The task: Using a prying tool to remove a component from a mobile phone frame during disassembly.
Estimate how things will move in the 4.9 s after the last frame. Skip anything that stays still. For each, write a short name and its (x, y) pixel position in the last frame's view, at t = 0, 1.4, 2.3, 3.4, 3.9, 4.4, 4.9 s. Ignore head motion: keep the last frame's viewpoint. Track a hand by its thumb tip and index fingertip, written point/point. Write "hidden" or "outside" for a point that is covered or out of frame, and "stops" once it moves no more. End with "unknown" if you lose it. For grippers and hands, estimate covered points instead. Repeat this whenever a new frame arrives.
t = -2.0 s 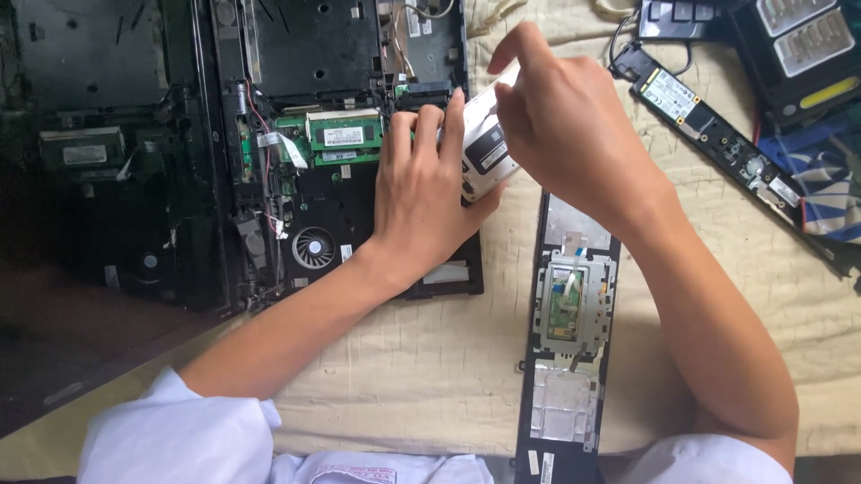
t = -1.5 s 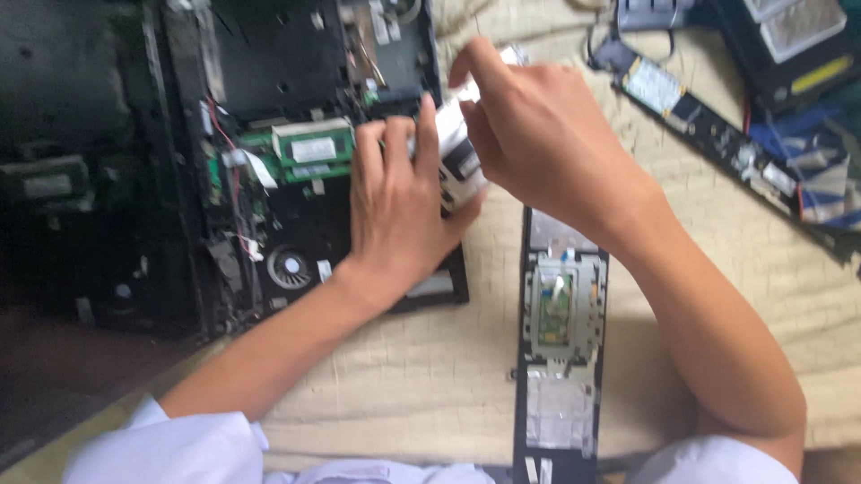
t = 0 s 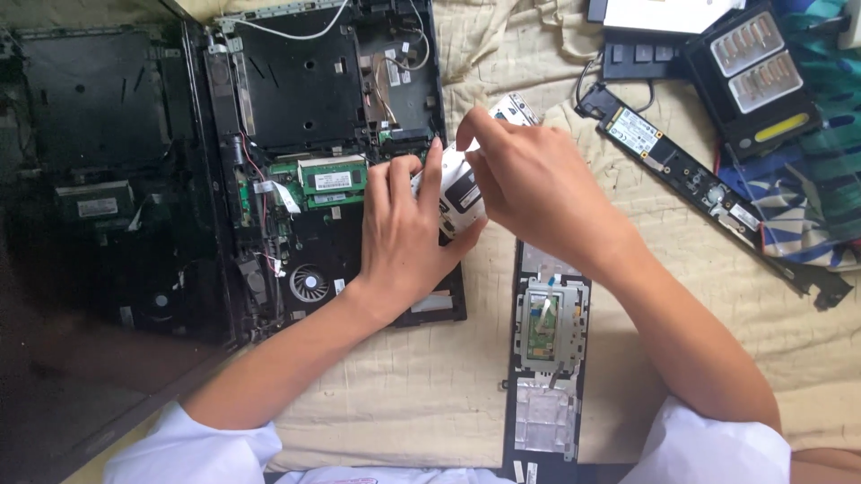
white Samsung phone frame: (474, 169) (485, 159) (487, 153) (468, 156) (461, 156) stops
slim silver screwdriver-like prying tool: hidden (664, 132) (613, 143) (524, 197) (499, 195) (485, 197) (484, 192)
left hand: (479, 218)/(436, 142) (477, 224)/(461, 149) (481, 217)/(470, 194) (473, 215)/(465, 211) (432, 213)/(432, 213) (415, 210)/(401, 206) (408, 202)/(412, 201)
right hand: (483, 157)/(471, 141) (656, 141)/(642, 141) (589, 153)/(573, 136) (515, 209)/(492, 194) (494, 213)/(472, 203) (456, 210)/(470, 204) (448, 208)/(464, 199)

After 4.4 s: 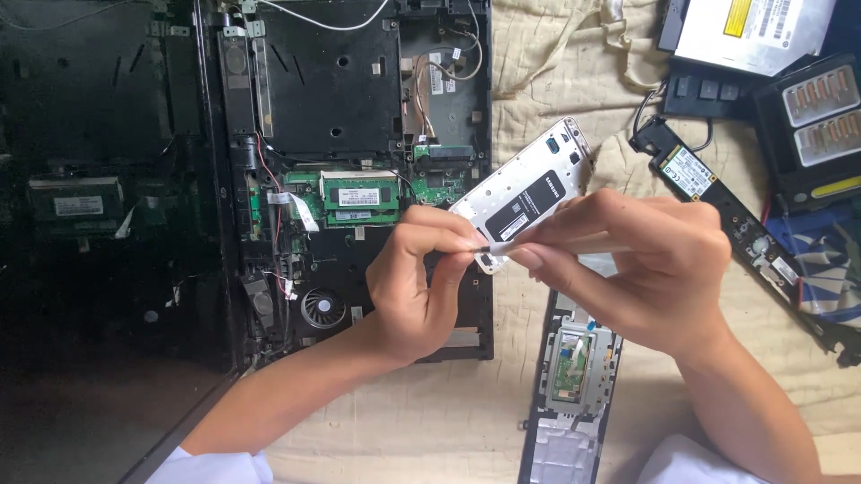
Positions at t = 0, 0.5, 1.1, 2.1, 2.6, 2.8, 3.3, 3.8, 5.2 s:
slim silver screwdriver-like prying tool: (558, 246) (556, 239) (554, 233) (575, 237) (602, 261) (598, 269) (592, 269) (579, 265) (567, 278)
left hand: (472, 249)/(460, 246) (468, 242)/(468, 238) (489, 249)/(479, 242) (486, 250)/(491, 238) (514, 271)/(514, 262) stops
right hand: (521, 255)/(542, 253) (512, 252)/(534, 245) (515, 246)/(536, 236) (538, 245)/(557, 235) (570, 275)/(591, 274) (568, 286)/(592, 288) (561, 281)/(585, 283) (554, 279)/(581, 282) (542, 290)/(573, 287)

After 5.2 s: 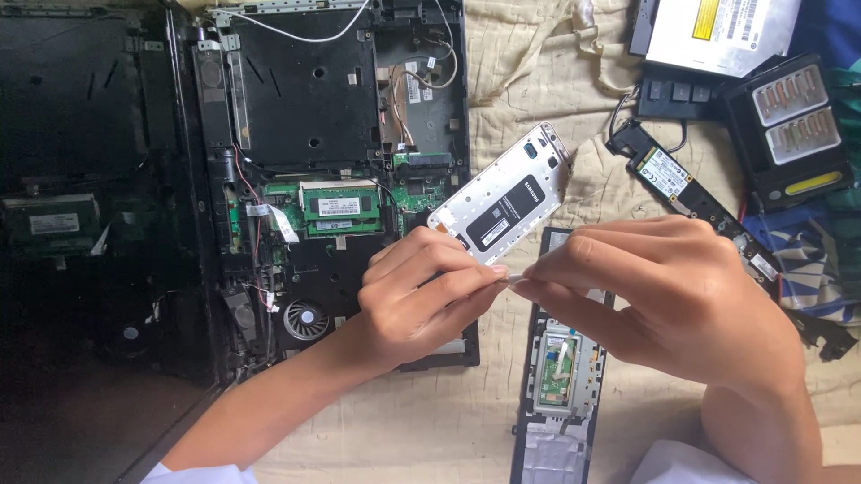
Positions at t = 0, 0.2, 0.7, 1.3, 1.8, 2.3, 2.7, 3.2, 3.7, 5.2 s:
white Samsung phone frame: (500, 196) (500, 196) (500, 196) (500, 196) (500, 196) (507, 203) (515, 199) (518, 203) (511, 204) (504, 210)
slim silver screwdriver-like prying tool: (552, 281) (552, 280) (547, 274) (543, 270) (521, 271) (537, 271) (601, 203) (622, 154) (579, 162) (540, 156)
left hand: (501, 275)/(500, 272) (501, 275)/(498, 271) (500, 270)/(492, 270) (497, 269)/(494, 261) (496, 264)/(492, 261) (520, 291)/(497, 241) (507, 250)/(497, 209) (514, 262)/(467, 184) (515, 255)/(460, 186) (507, 263)/(461, 185)
right hand: (528, 294)/(557, 291) (527, 292)/(553, 290) (525, 292)/(549, 289) (533, 291)/(546, 280) (528, 294)/(534, 271) (541, 290)/(545, 271) (593, 219)/(596, 203) (611, 164)/(607, 149) (562, 173)/(556, 164) (502, 142)/(517, 117)

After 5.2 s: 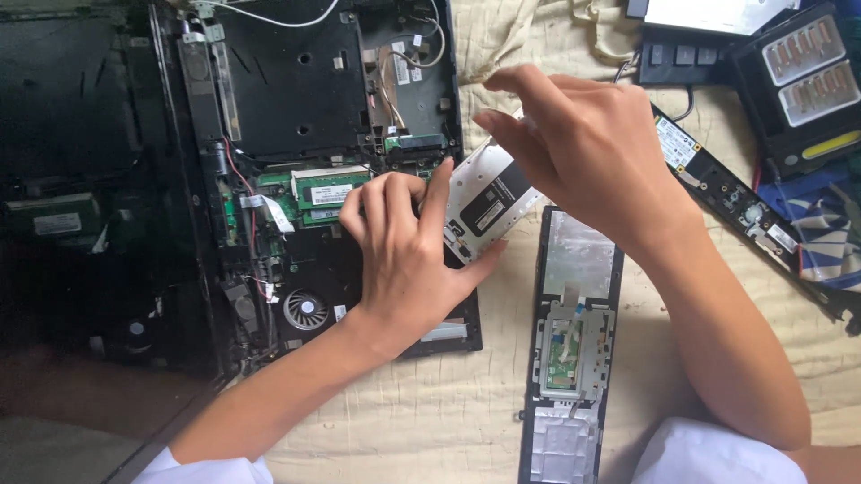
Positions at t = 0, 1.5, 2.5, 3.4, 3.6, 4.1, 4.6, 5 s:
slim silver screwdriver-like prying tool: (526, 124) (532, 134) (514, 121) (522, 139) (513, 138) (518, 136) (505, 126) (514, 122)
right hand: (487, 112)/(500, 84) (512, 125)/(504, 110) (500, 120)/(491, 90) (514, 145)/(502, 110) (513, 152)/(498, 123) (506, 144)/(501, 105) (515, 136)/(496, 133) (511, 136)/(503, 128)

